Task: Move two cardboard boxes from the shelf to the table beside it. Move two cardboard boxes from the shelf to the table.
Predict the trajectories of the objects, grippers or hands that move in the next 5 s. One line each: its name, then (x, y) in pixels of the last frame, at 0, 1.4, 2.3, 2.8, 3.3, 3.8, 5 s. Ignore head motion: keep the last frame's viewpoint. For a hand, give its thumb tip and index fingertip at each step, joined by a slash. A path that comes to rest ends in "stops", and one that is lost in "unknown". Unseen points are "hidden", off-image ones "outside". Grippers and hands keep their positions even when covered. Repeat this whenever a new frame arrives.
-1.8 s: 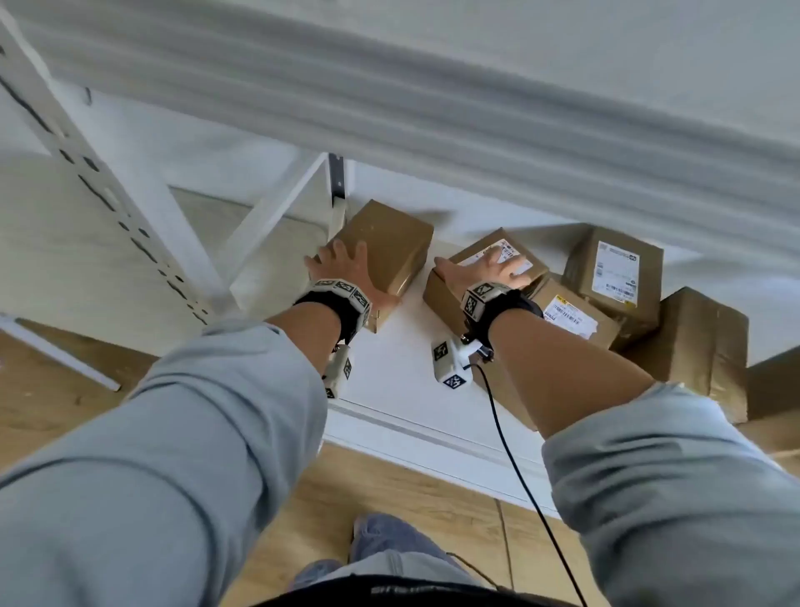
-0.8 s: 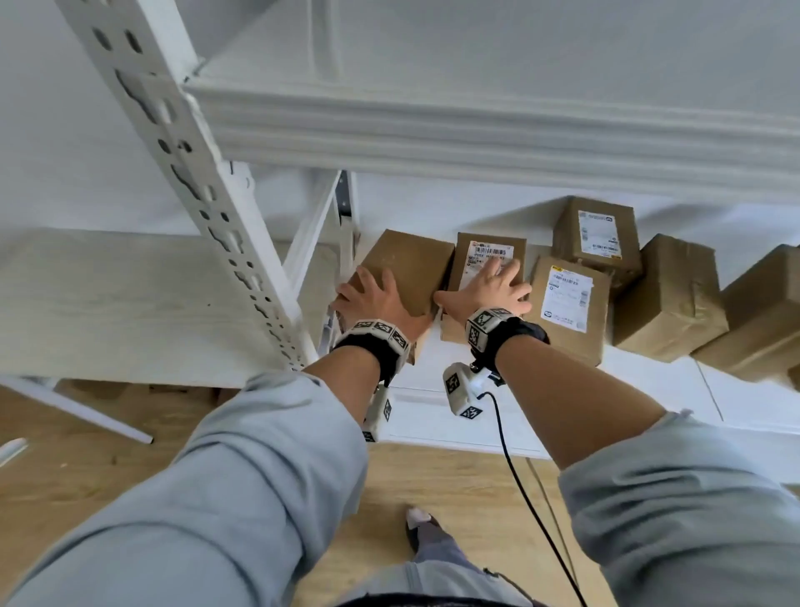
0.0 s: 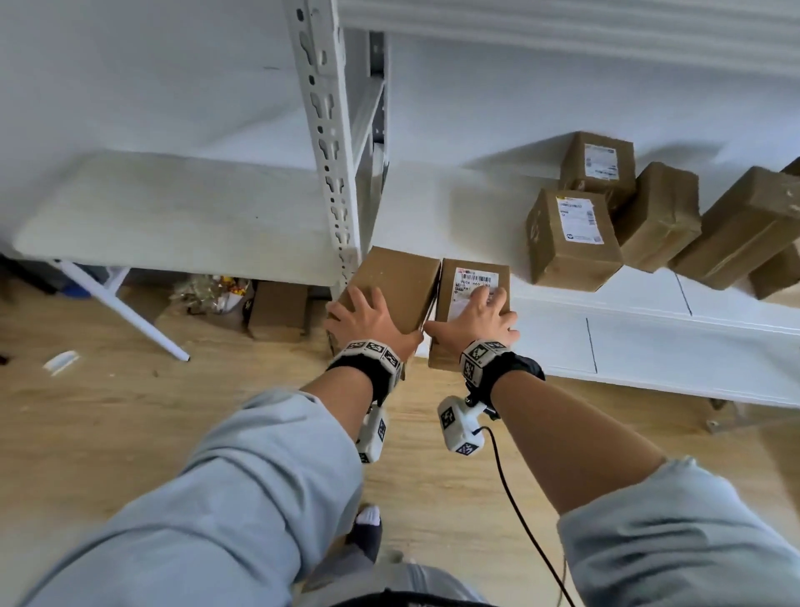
plain brown cardboard box: (390, 294) (202, 198) (250, 166) (246, 173) stops
small cardboard box with barcode label: (471, 307) (276, 197) (306, 174) (301, 181) stops
left hand: (424, 329)/(371, 287) (205, 206)/(164, 179) (254, 169)/(223, 152) (235, 216)/(225, 183) (293, 305)/(313, 262) (447, 346)/(466, 299) (628, 241)/(590, 203)
right hand: (427, 328)/(481, 295) (224, 212)/(264, 186) (263, 179)/(298, 161) (252, 232)/(293, 208) (311, 313)/(364, 296) (466, 355)/(534, 361) (641, 241)/(702, 226)

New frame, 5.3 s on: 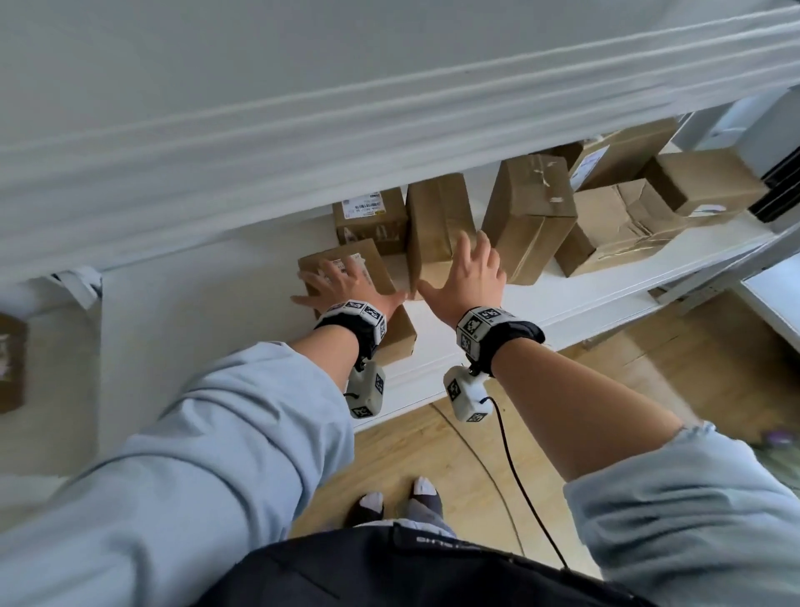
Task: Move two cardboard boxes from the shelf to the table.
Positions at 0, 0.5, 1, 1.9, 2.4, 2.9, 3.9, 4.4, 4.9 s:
cardboard box with yellow-marked label: (356, 298) (346, 306) (324, 333) (261, 462) (105, 598) outside outside outside outside
narrow taped cardboard box: (440, 228) (441, 229) (443, 254) (342, 433) (193, 567) outside outside outside outside
left hand: (412, 290)/(348, 261) (401, 296)/(341, 260) (376, 333)/(315, 290) (290, 528)/(224, 450) outside outside outside outside outside
right hand: (419, 280)/(462, 237) (420, 272)/(451, 235) (419, 295)/(456, 256) (300, 529)/(344, 457) outside/(192, 597) outside outside outside outside

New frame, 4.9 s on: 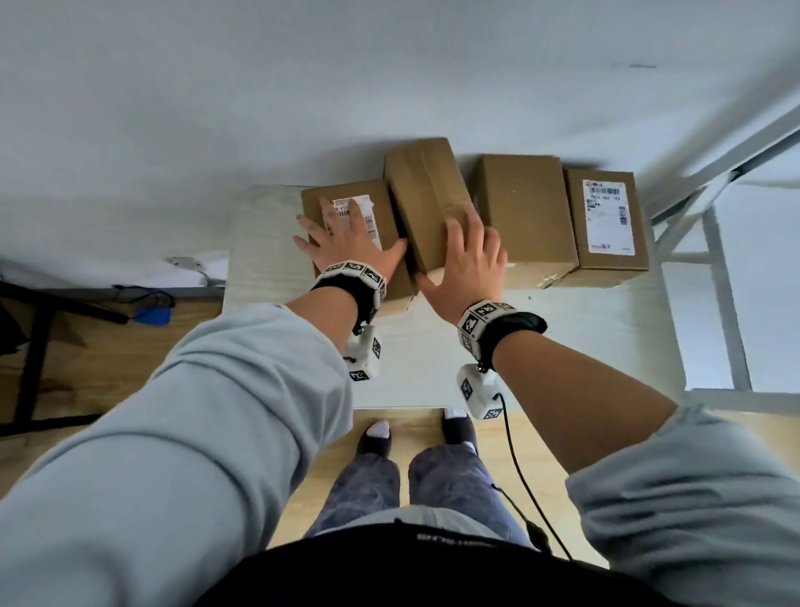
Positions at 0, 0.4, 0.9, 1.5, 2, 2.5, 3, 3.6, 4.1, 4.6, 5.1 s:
cardboard box with yellow-marked label: (355, 240) (344, 256) stops
left hand: (405, 241)/(350, 199) (431, 255)/(398, 187) (570, 389)/(585, 311) outside outside outside outside outside outside outside outside
right hand: (418, 279)/(453, 229) (460, 285)/(503, 242) (623, 405)/(685, 363) outside outside outside outside outside outside outside outside

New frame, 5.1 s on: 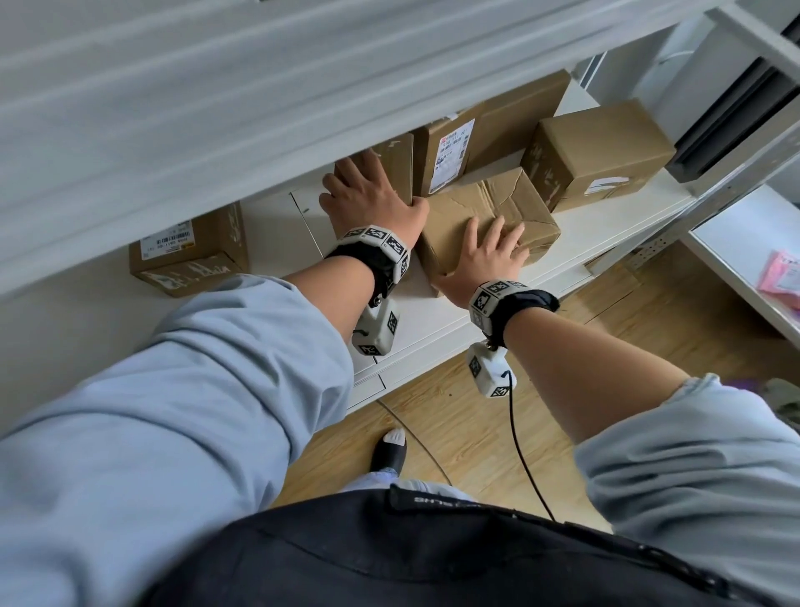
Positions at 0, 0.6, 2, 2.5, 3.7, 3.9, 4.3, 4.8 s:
tall taped cardboard box: (381, 188) (404, 184) (327, 366) (124, 600) outside outside outside outside
creased cardboard box: (488, 228) (490, 218) (445, 356) (263, 517) outside outside outside outside
left hand: (412, 202)/(360, 161) (439, 208)/(396, 146) (370, 401)/(292, 346) outside outside outside outside outside
right hand: (425, 269)/(477, 220) (483, 237)/(496, 225) (390, 424)/(455, 355) outside/(266, 514) outside outside outside outside

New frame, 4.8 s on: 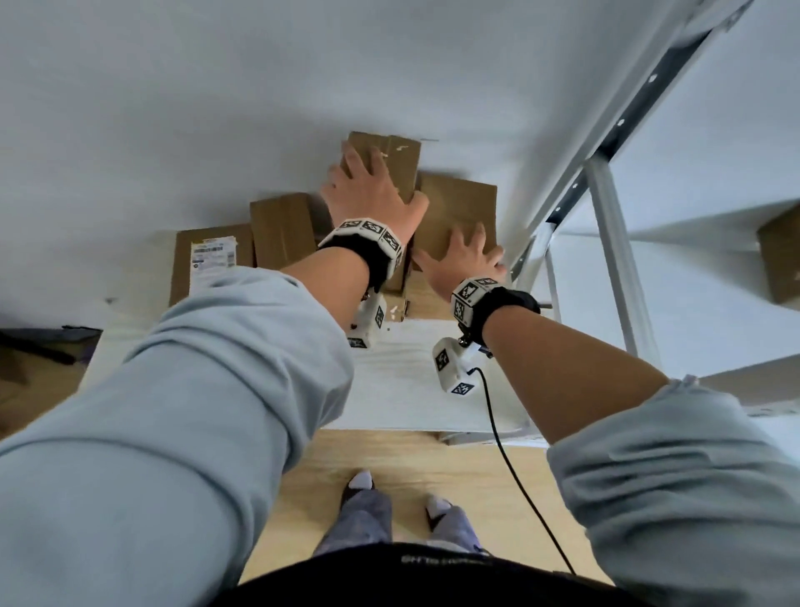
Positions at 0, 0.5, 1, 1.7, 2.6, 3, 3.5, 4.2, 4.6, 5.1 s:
tall taped cardboard box: (381, 194) (377, 180) (387, 228) stops
small cardboard box with label and tape scraps: (782, 254) (782, 254) (782, 254) (782, 254) (782, 254) (782, 254) outside outside outside outside
left hand: (417, 191)/(369, 144) (443, 209)/(406, 151) (477, 433)/(434, 378) outside/(768, 545) outside outside outside outside outside outside
right hand: (414, 251)/(457, 229) (440, 256)/(479, 235) (488, 470)/(515, 412) outside outside outside outside outside outside outside

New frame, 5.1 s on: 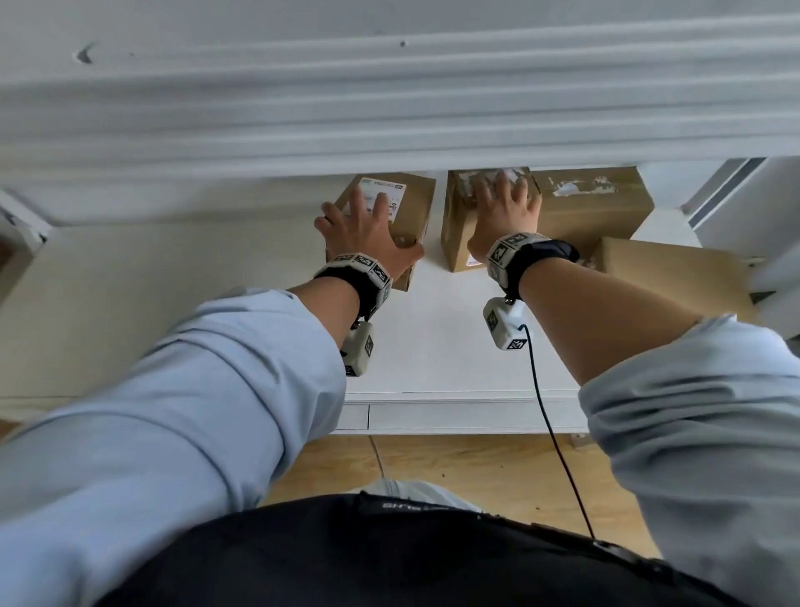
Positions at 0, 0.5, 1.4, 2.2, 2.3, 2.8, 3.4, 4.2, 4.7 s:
small cardboard box with label and tape scraps: (381, 225) (389, 231) (204, 294) outside outside outside outside outside outside
tall cardboard box with torn label: (485, 215) (484, 229) (338, 277) outside outside outside outside outside outside
left hand: (415, 247)/(378, 209) (414, 247)/(385, 211) (248, 322)/(202, 281) outside outside outside outside outside outside
right hand: (481, 234)/(483, 181) (466, 223)/(473, 203) (304, 326)/(298, 247) outside outside outside outside outside outside

